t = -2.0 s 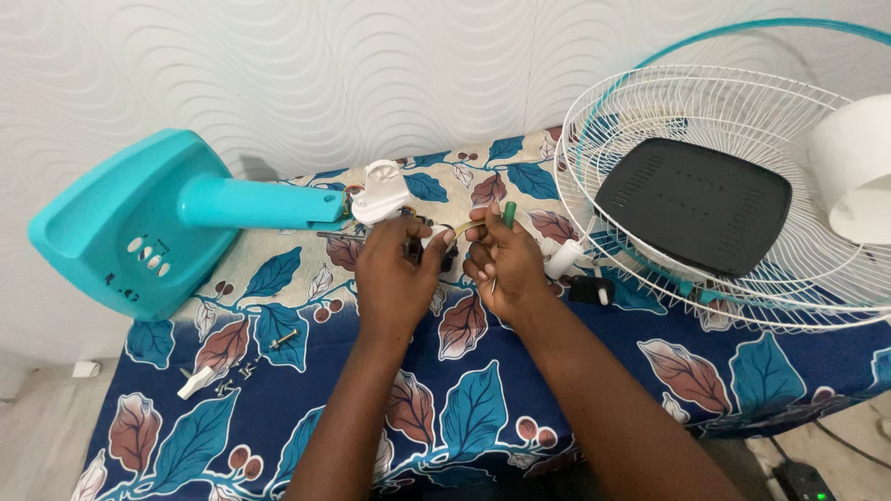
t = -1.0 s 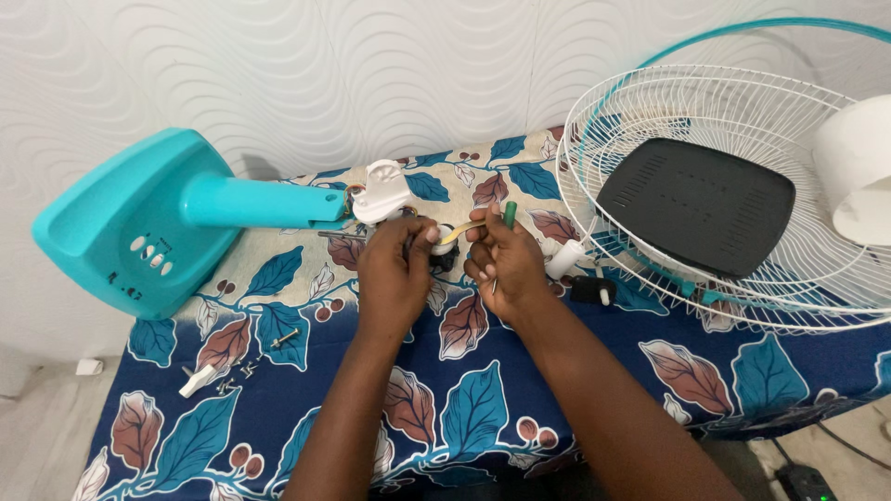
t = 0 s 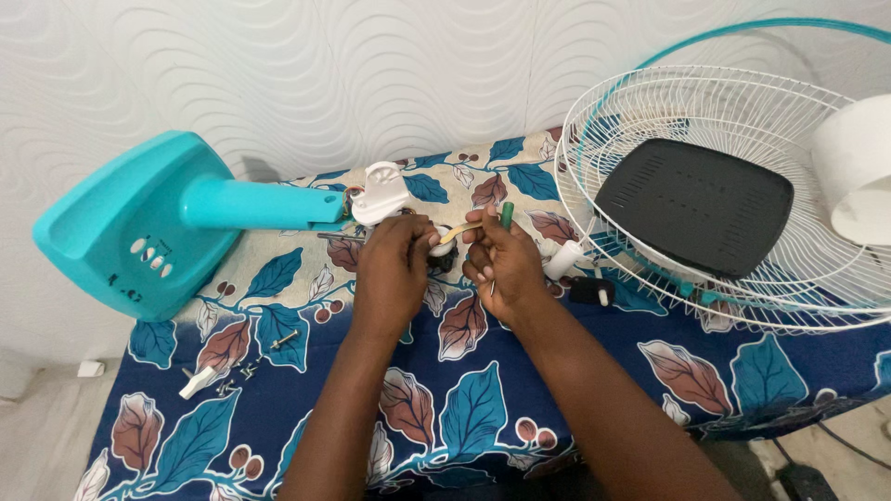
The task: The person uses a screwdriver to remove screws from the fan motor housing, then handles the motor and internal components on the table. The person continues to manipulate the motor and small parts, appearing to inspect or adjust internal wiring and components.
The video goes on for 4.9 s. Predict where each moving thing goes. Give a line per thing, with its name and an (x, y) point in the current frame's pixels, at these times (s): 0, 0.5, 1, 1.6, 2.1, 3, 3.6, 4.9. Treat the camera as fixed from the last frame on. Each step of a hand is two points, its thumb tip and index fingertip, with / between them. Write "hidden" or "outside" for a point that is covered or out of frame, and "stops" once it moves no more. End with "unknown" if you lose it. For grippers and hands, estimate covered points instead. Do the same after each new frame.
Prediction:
green-handled screwdriver: (504, 227) (504, 227) (505, 228) (506, 227) (509, 227) (491, 228) (482, 218) (461, 229)
flat metal link arm: (462, 228) (462, 228) (464, 228) (460, 229) (470, 252) (436, 289) (441, 292) (444, 299)
left hand: (431, 233)/(427, 227) (434, 234)/(422, 225) (439, 239)/(422, 226) (441, 252)/(420, 230) (451, 261)/(437, 238) (428, 256)/(420, 237) (438, 260)/(435, 242) (442, 263)/(441, 254)
right hand: (494, 209)/(474, 220) (497, 209)/(475, 219) (497, 209)/(477, 219) (496, 208)/(474, 219) (497, 216)/(469, 243) (478, 210)/(471, 228) (467, 223)/(460, 218) (438, 241)/(452, 236)

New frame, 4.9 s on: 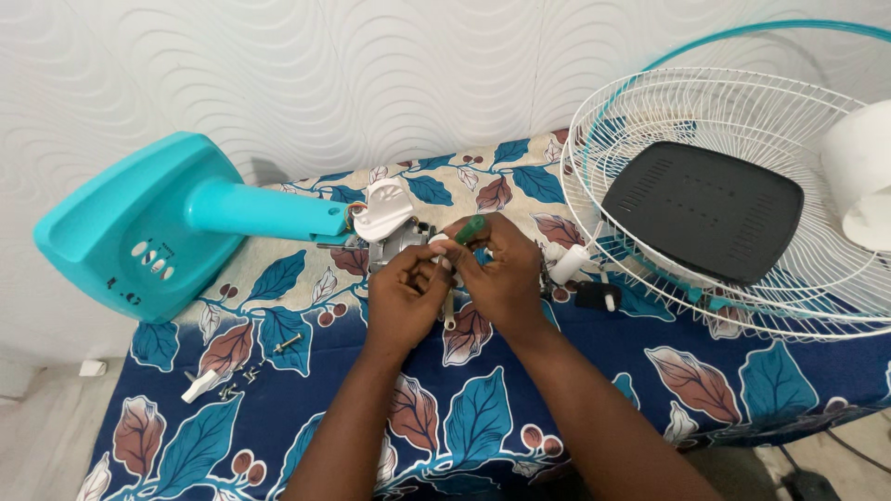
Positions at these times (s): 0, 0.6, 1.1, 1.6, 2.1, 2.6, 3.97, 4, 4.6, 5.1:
green-handled screwdriver: (466, 232) (462, 235) (462, 231) (453, 221) (457, 216) (456, 224) stops
flat metal link arm: (448, 302) (449, 303) (450, 303) (451, 304) (449, 303) (447, 302) (460, 297) (461, 297) (459, 267) (458, 265)
right hand: (443, 244)/(457, 239) (437, 250)/(465, 195) (470, 229)/(471, 193) (446, 229)/(456, 194) (457, 230)/(466, 187) (444, 239)/(469, 184) (453, 235)/(466, 189) stops

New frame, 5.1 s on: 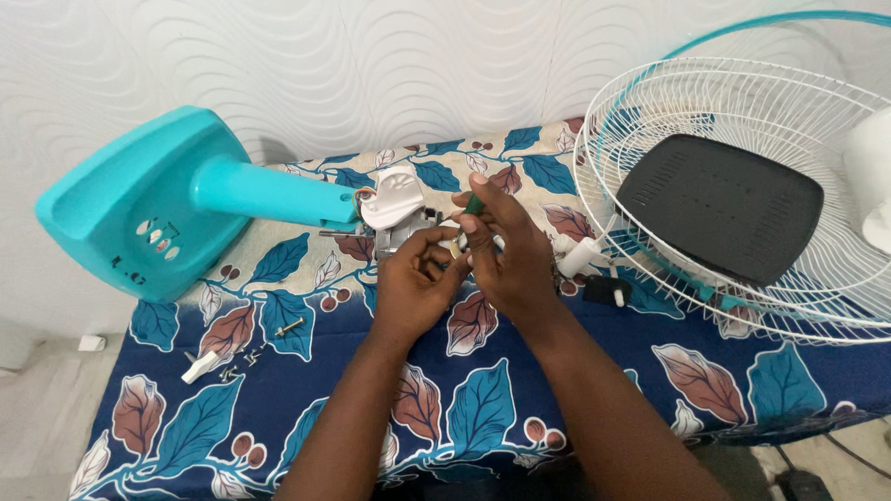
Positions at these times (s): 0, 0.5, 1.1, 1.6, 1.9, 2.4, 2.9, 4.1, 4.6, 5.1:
green-handled screwdriver: (472, 210) (470, 212) (473, 209) (468, 202) (477, 200) (458, 199) (472, 202) (473, 200) (480, 204) (481, 198)
flat metal link arm: (465, 253) (460, 256) (460, 253) (460, 254) (463, 256) (480, 277) (470, 266) (479, 272) stops
right hand: (465, 224)/(478, 178) (468, 227)/(482, 180) (468, 224)/(483, 174) (458, 226)/(476, 168) (463, 220)/(491, 167) (453, 225)/(462, 163) (463, 227)/(483, 168) (467, 221)/(491, 161) (459, 221)/(474, 209) (465, 217)/(470, 195)

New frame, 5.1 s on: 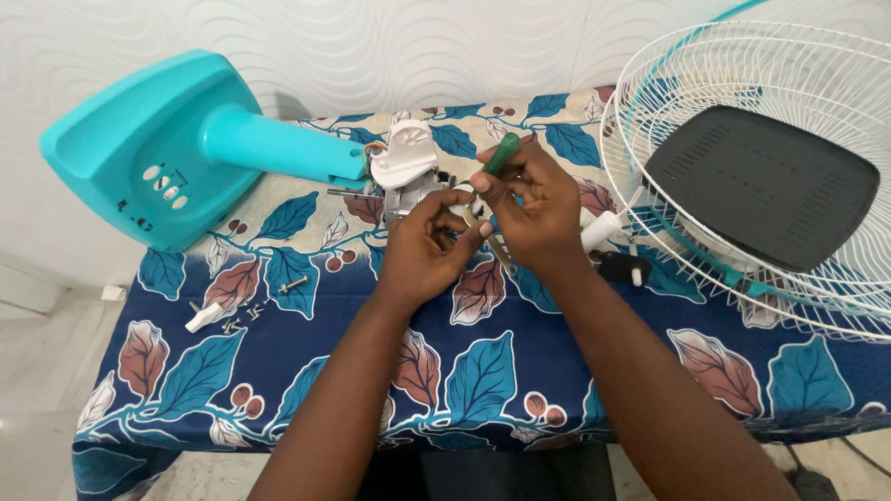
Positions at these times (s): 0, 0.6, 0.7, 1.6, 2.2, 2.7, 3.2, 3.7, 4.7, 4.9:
green-handled screwdriver: (496, 161) (491, 160) (491, 159) (487, 164) (486, 164) (486, 173) (479, 173) (487, 168) (491, 158) (489, 158)
flat metal link arm: (490, 239) (490, 238) (491, 238) (489, 239) (484, 236) (478, 227) (473, 222) (478, 220) stops
right hand: (477, 181)/(484, 158) (478, 180)/(479, 141) (477, 179)/(478, 142) (477, 184)/(471, 163) (479, 183)/(474, 167) (462, 192)/(492, 189) (464, 194)/(473, 182) (473, 191)/(484, 172) (478, 182)/(508, 110) (477, 181)/(505, 109)

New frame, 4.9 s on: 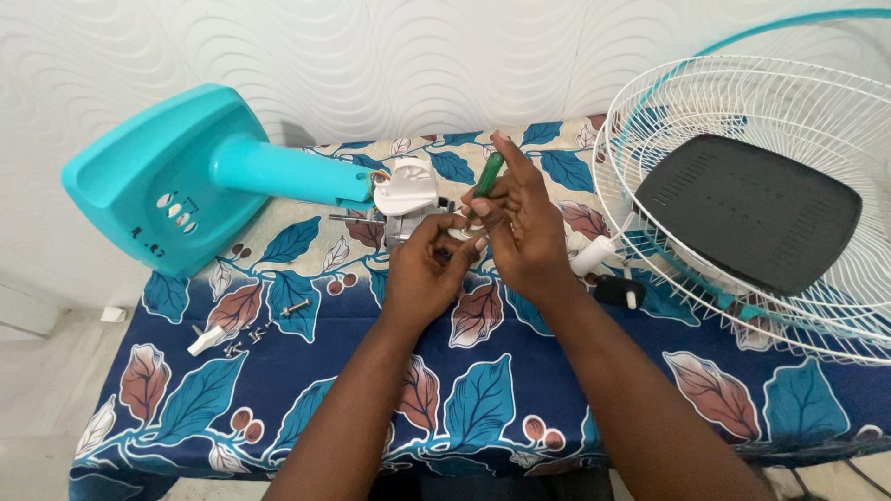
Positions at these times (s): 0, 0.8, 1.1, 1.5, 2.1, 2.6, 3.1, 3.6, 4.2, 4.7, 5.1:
green-handled screwdriver: (484, 182) (473, 185) (453, 190) stops
left hand: (478, 242)/(467, 218) (478, 242)/(463, 219) (436, 229)/(432, 218) (460, 187)/(433, 160) (468, 184)/(445, 167) (455, 179)/(460, 170) (462, 179)/(453, 127) (469, 182)/(449, 142) stops
right hand: (473, 204)/(500, 136) (470, 210)/(470, 172) (458, 220)/(458, 194) (464, 220)/(460, 197) (460, 251)/(468, 222) (469, 244)/(468, 223) (457, 250)/(469, 222) stops

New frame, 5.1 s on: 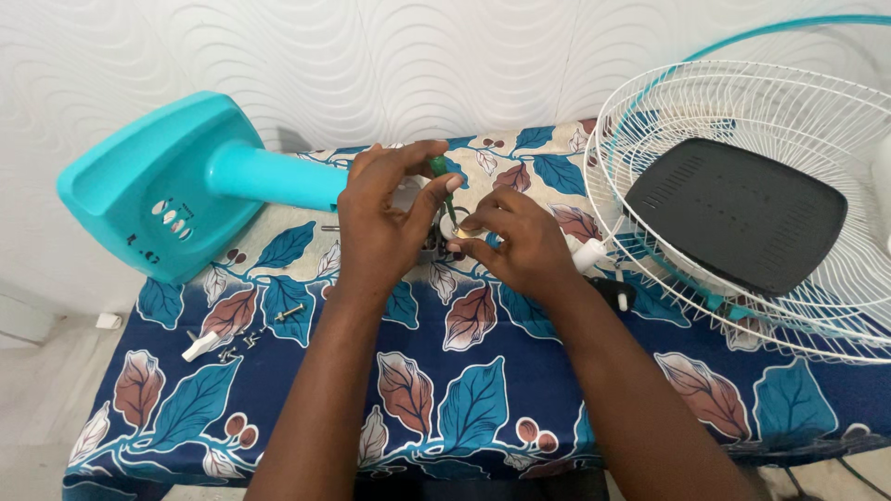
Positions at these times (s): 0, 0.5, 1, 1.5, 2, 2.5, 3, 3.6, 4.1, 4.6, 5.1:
left hand: (460, 181)/(441, 145) (462, 184)/(442, 149) (455, 173)/(440, 149) (453, 173)/(445, 151) (454, 170)/(451, 153) (455, 171)/(449, 152) (461, 174)/(439, 149) (459, 172)/(441, 144) (467, 169)/(453, 159) (462, 167)/(456, 164) (458, 158)/(449, 151)

